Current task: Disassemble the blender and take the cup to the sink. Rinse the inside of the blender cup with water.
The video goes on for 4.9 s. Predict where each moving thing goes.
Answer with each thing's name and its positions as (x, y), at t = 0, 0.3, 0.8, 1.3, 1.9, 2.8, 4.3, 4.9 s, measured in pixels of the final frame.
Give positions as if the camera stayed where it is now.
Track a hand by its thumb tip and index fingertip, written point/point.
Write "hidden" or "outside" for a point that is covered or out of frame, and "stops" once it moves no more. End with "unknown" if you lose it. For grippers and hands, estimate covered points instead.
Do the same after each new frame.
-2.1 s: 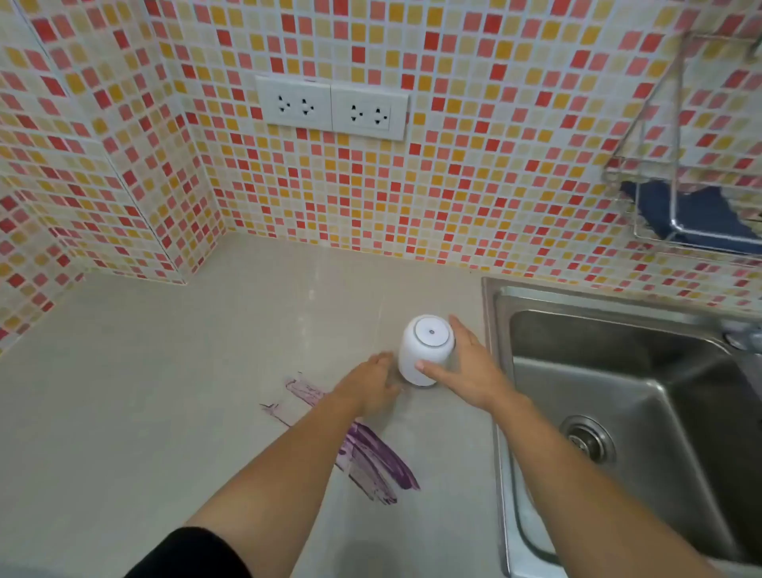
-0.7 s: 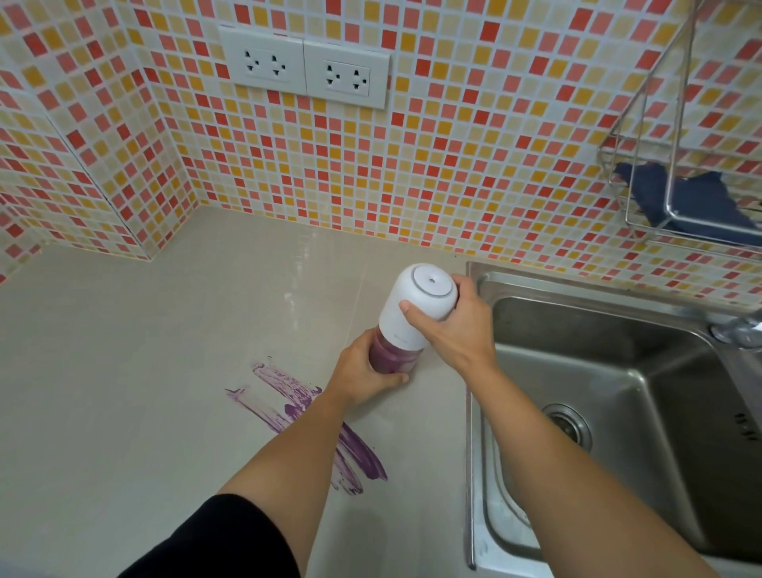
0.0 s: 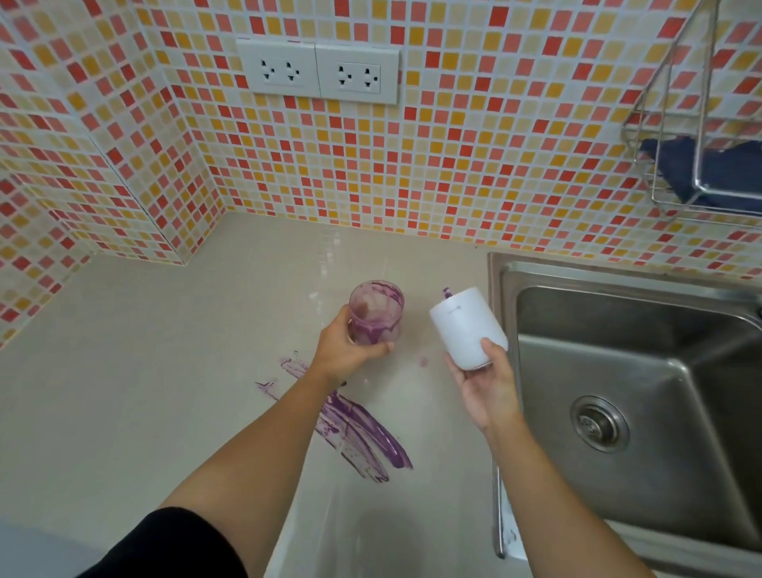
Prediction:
clear blender cup: (375, 312) (366, 305) (366, 306) (368, 293) (636, 363) (681, 386) outside outside
purple-stained blender blade: (448, 292) (479, 282) (464, 313) stops
left hand: (393, 346)/(371, 307) (385, 339)/(363, 300) (384, 341)/(361, 299) (386, 331)/(364, 286) (641, 424)/(631, 345) (658, 393)/(691, 362) outside/(756, 335) outside
right hand: (480, 341)/(475, 329) (463, 335)/(460, 330) (439, 353)/(470, 314) (463, 368)/(500, 323) (686, 392)/(711, 366) outside outside outside

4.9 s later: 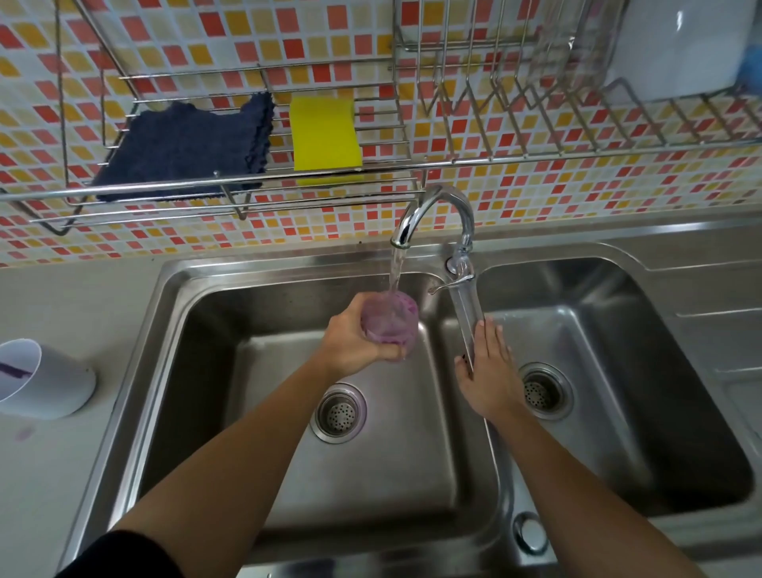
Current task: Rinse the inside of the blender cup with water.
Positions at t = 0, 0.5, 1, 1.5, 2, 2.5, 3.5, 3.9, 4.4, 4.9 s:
clear blender cup: (389, 322) (383, 327) (377, 329) (373, 327) (369, 325) (370, 327) (351, 337) (339, 303) (332, 345) (230, 350)
chrome faucet handle: (452, 281) (452, 281) (452, 281) (452, 281) (448, 279) (462, 263) (464, 270) stops
left hand: (406, 353)/(388, 301) (394, 361)/(381, 302) (388, 362)/(375, 303) (383, 360)/(373, 301) (380, 360)/(368, 301) (381, 362)/(370, 303) (334, 351)/(360, 308) (324, 353)/(366, 313) (352, 385)/(329, 318) (242, 410)/(238, 303)
right hand: (461, 356)/(483, 320) (465, 351)/(483, 320) (466, 351)/(484, 320) (478, 332)/(491, 306) (446, 297)/(433, 276) (471, 260)/(467, 257) (459, 353)/(469, 319) (460, 353)/(469, 319) (465, 310)/(465, 283) (280, 130)/(338, 72)

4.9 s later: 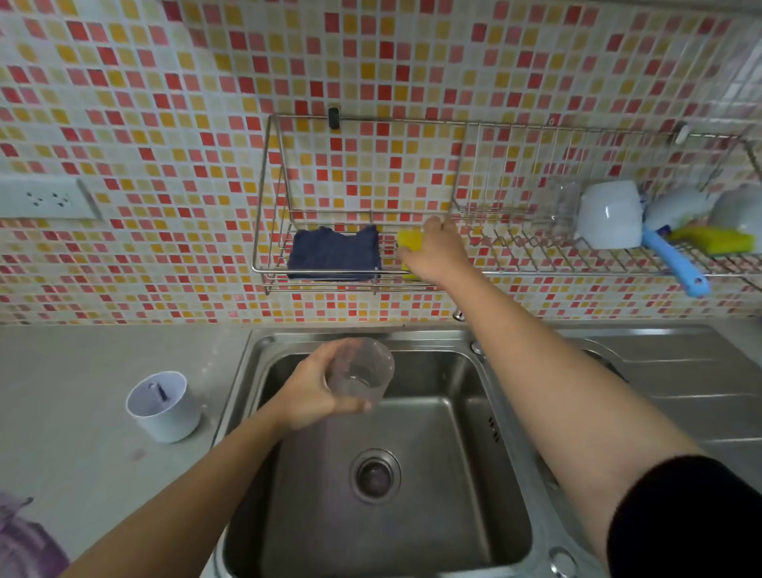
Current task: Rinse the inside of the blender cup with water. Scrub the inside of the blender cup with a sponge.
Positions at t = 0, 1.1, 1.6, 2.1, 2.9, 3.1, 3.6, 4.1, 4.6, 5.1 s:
clear blender cup: (360, 372) (359, 389) (375, 394) (392, 392) (410, 407) (405, 405) (410, 425) (410, 404) stops
yellow sponge: (411, 244) (383, 412) (399, 406) (412, 403) (431, 415) (417, 442) (430, 424) (433, 419) (426, 420) (415, 418)
left hand: (371, 408)/(361, 344) (362, 436)/(378, 361) (374, 436)/(381, 358) (397, 436)/(397, 352) (408, 444)/(413, 365) (400, 442)/(389, 371) (406, 459)/(408, 379) (407, 454)/(399, 370) (407, 449)/(400, 376) (415, 443)/(392, 371)
right hand: (399, 248)/(429, 222) (405, 450)/(376, 405) (418, 419)/(395, 422) (432, 423)/(418, 429) (451, 434)/(447, 441) (417, 488)/(404, 446) (453, 443)/(454, 453) (449, 426)/(458, 441) (452, 442)/(448, 447) (429, 456)/(426, 453)

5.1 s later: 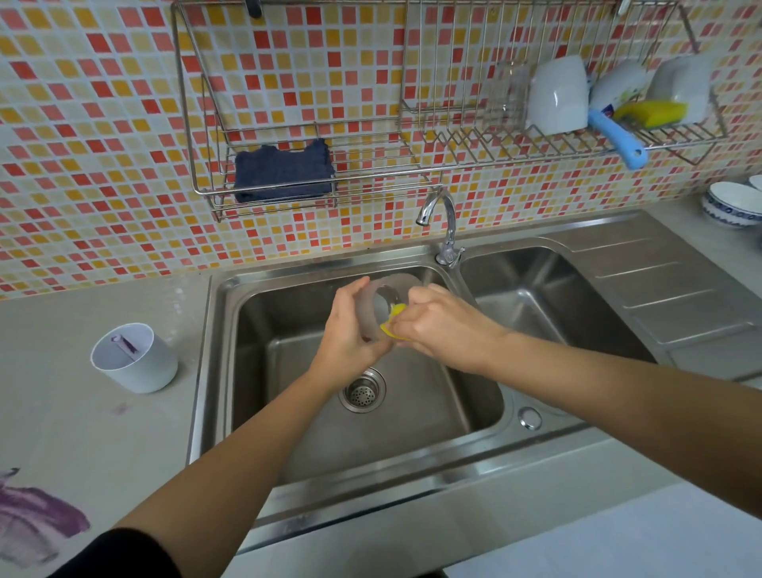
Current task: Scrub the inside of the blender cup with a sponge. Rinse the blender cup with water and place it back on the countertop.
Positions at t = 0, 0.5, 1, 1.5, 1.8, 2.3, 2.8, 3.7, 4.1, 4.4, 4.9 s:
clear blender cup: (385, 305) (383, 307) (375, 305) (340, 271) (324, 282) (369, 280) (402, 289) (411, 280) (424, 284) (417, 282) (410, 301)
yellow sponge: (394, 321) (398, 322) (403, 319) (394, 118) (351, 139) (366, 159) stops
left hand: (398, 341)/(366, 281) (408, 344)/(376, 279) (386, 344)/(366, 283) (370, 309)/(335, 257) (352, 318)/(317, 265) (400, 318)/(368, 264) (424, 307)/(397, 276) (432, 297)/(404, 271) (438, 279)/(424, 273) (426, 272)/(422, 277) (420, 307)/(404, 292)
right hand: (412, 349)/(409, 347) (424, 340)/(420, 339) (429, 323)/(384, 313) (383, 129)/(399, 91) (355, 158)/(367, 120) (443, 123)/(453, 92) (455, 270)/(475, 256) (454, 288)/(447, 261) (456, 322)/(466, 296) stops

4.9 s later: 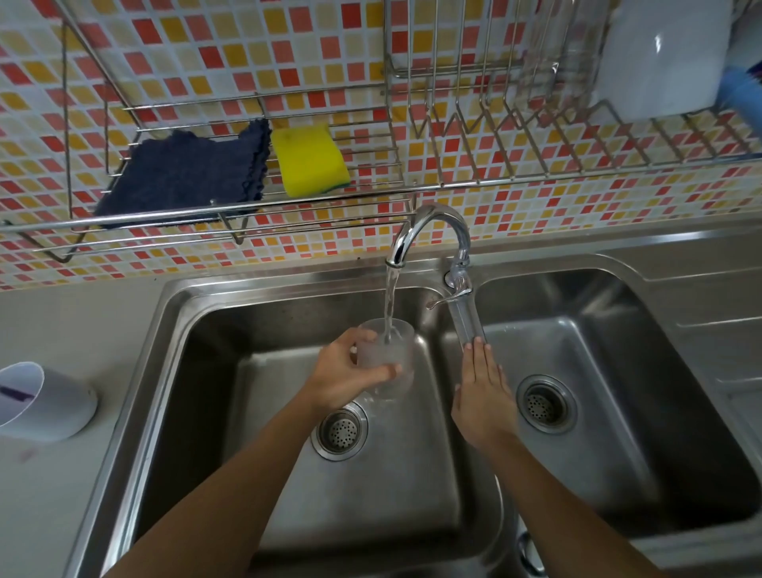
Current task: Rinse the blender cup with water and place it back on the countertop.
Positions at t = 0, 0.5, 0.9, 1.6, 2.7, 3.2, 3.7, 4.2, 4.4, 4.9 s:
clear blender cup: (386, 355) (391, 346) (388, 352) (375, 352) (370, 398) (331, 382) (268, 431) outside outside outside
chrome faucet handle: (452, 296) (452, 296) (452, 296) (451, 291) (463, 281) stops
left hand: (397, 368)/(381, 339) (405, 368)/(386, 328) (400, 373)/(383, 331) (390, 386)/(372, 339) (375, 419)/(356, 362) (313, 400)/(348, 355) (325, 417)/(287, 363) outside outside outside
right hand: (462, 380)/(476, 340) (463, 381)/(475, 340) (463, 380)/(475, 341) (455, 316)/(439, 286) (456, 398)/(471, 362) (462, 401)/(471, 367) (402, 404)/(417, 363) (98, 458)/(135, 403) (10, 498)/(81, 427) (32, 503)/(101, 437)

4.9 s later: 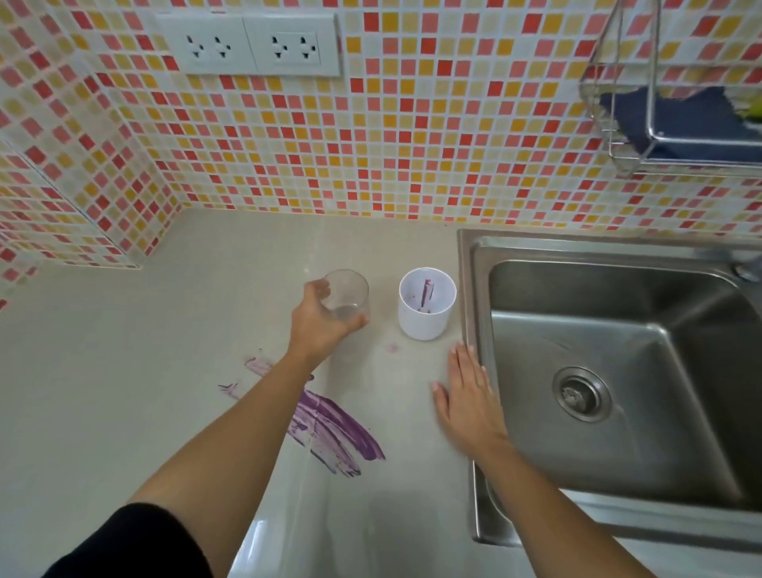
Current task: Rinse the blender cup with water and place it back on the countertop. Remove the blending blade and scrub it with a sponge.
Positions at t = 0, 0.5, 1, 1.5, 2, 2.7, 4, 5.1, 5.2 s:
purple-stained blender blade: (426, 293) (426, 293) (427, 296) (425, 294) (426, 295) (424, 242) (712, 278) (691, 340) (712, 338)
yellow sponge: (755, 110) (755, 110) (755, 110) (755, 110) (755, 110) (755, 110) outside (739, 326) outside
left hand: (368, 313)/(328, 284) (361, 249)/(345, 228) (429, 280)/(433, 277) (437, 275)/(430, 275) (441, 275)/(426, 274) (431, 207)/(418, 221) (686, 260)/(698, 281) (697, 341)/(719, 347) (704, 344)/(732, 349)
right hand: (440, 384)/(455, 347) (460, 327)/(487, 289) (420, 318)/(441, 265) (422, 314)/(441, 266) (421, 313)/(443, 266) (457, 303)/(482, 241) outside (753, 354)/(760, 304) (759, 351)/outside

